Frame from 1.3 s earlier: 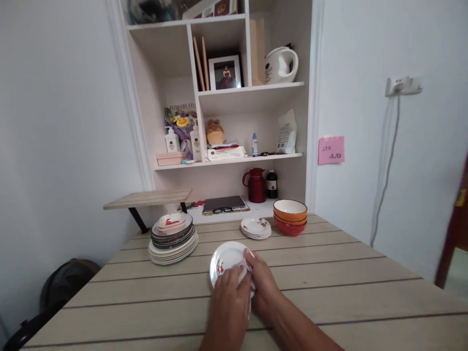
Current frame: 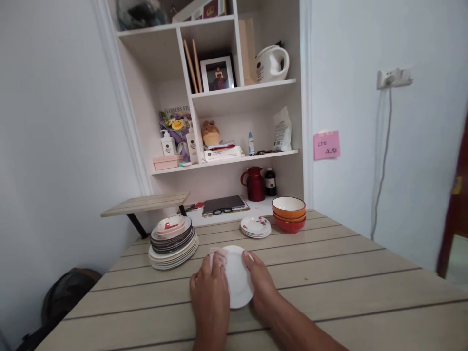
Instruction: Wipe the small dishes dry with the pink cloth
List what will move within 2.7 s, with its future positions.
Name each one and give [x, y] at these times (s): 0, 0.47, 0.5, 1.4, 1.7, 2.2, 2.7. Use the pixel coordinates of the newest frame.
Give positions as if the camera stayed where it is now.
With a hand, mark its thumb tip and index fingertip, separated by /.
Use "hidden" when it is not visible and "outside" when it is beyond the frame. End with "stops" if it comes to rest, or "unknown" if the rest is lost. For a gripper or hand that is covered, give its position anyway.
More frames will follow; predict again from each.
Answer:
small white plate with red flowers: [233, 276] [232, 265] [231, 267] [233, 274] [240, 267] [230, 277] [236, 268]
pink cloth: [218, 257] [241, 268] [242, 269] [233, 259] [230, 260] [231, 264] [211, 264]
left hand: [217, 269]/[217, 255] [238, 282]/[249, 266] [240, 283]/[252, 267] [234, 276]/[242, 259] [230, 274]/[234, 257] [231, 278]/[240, 263] [208, 272]/[204, 257]

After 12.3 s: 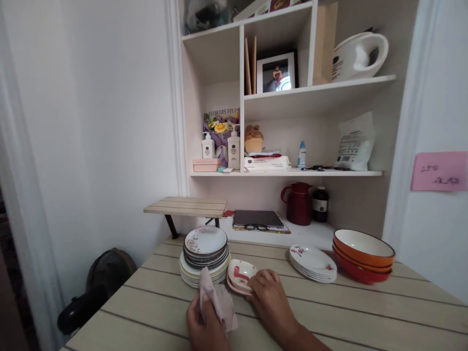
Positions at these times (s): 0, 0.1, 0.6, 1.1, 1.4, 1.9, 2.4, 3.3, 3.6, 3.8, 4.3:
pink cloth: [218, 300] [217, 298] [210, 305] [216, 306] [219, 304] [220, 305] [223, 305] [226, 307] [231, 312] [221, 311] [203, 309]
cream square dish with red motif: [242, 273] [242, 273] [247, 277] [241, 284] stops
left hand: [204, 295]/[201, 295] [203, 295]/[200, 295] [195, 302]/[194, 304] [199, 299]/[201, 301] [202, 298]/[203, 300] [203, 298]/[204, 301] [207, 296]/[208, 300] [212, 296]/[212, 297] [210, 296]/[216, 302] unknown
right hand: [248, 296]/[249, 294] [248, 297]/[248, 295] [251, 306]/[249, 295] [215, 256]/[212, 252] [214, 255]/[213, 257] [214, 255]/[214, 256] [213, 255]/[214, 258] [213, 263]/[212, 257] [213, 263]/[213, 258] [213, 265]/[212, 257] [215, 269]/[212, 257]

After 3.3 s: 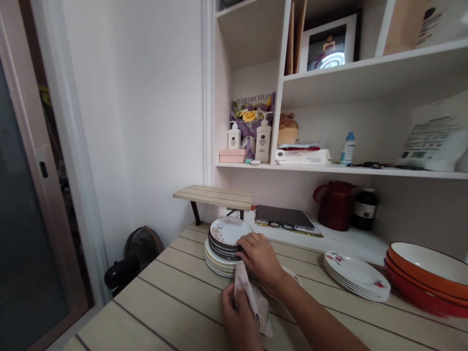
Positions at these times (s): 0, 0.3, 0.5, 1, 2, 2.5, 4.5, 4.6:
pink cloth: [252, 298] [257, 304] [246, 301] [226, 295] [231, 295] hidden [261, 304] [259, 302]
cream square dish with red motif: [287, 278] [287, 278] [287, 278] [287, 278] [287, 278] [287, 278] [312, 277] [311, 277]
right hand: [237, 253]/[237, 247] [237, 253]/[237, 248] [237, 255]/[237, 247] [239, 259]/[236, 247] [241, 269]/[236, 244] [242, 269]/[237, 242] [292, 279]/[282, 265] unknown

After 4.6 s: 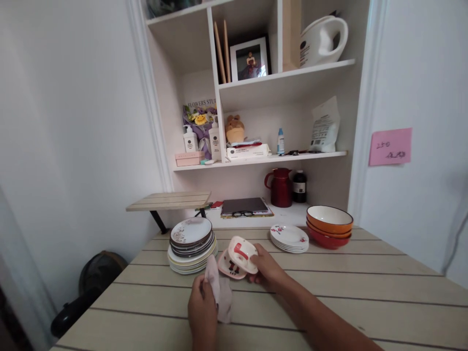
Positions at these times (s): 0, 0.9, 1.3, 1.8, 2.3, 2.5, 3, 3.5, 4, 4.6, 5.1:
pink cloth: [219, 289] [221, 286] [220, 286] [220, 289] [243, 283] [260, 272] [251, 275] [257, 277] [263, 285] [274, 297] [260, 278]
cream square dish with red motif: [239, 252] [238, 256] [257, 246] [240, 248] [263, 268] [269, 273] [268, 277] [271, 271] [274, 279] [272, 278] [260, 273]
left hand: [205, 281]/[209, 279] [207, 281]/[212, 278] [206, 280]/[211, 278] [207, 281]/[212, 279] [232, 276]/[235, 267] [258, 288]/[258, 269] [268, 295]/[270, 290] [274, 305]/[285, 295] [272, 295]/[276, 288] [278, 303]/[285, 297] [264, 296]/[270, 288]

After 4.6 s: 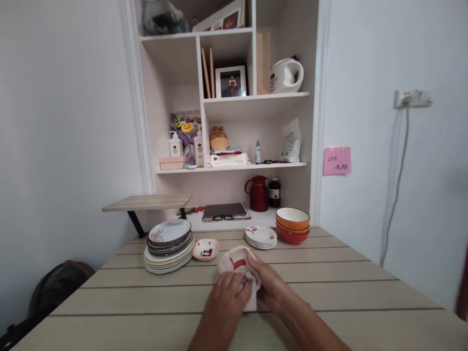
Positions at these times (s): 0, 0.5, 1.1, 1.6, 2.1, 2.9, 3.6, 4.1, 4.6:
pink cloth: [241, 286] [230, 269] [240, 282] [239, 282] [244, 288] [222, 271] [216, 270] [229, 278] [231, 292]
cream square dish with red motif: [241, 268] [229, 262] [243, 271] [236, 270] [246, 273] [235, 287] [235, 282] [257, 260] [249, 273]
left hand: [244, 291]/[251, 285] [232, 285]/[239, 278] [242, 288]/[246, 283] [244, 293]/[250, 282] [252, 308]/[255, 279] [225, 284]/[232, 275] [218, 280]/[226, 268] [221, 277]/[216, 256] [227, 292]/[239, 288]
right hand: [244, 252]/[239, 255] [242, 262]/[233, 256] [245, 254]/[239, 258] [242, 254]/[237, 258] [248, 253]/[243, 253] [235, 263]/[232, 266] [237, 259]/[234, 262] [263, 244]/[260, 241] [250, 254]/[246, 254]

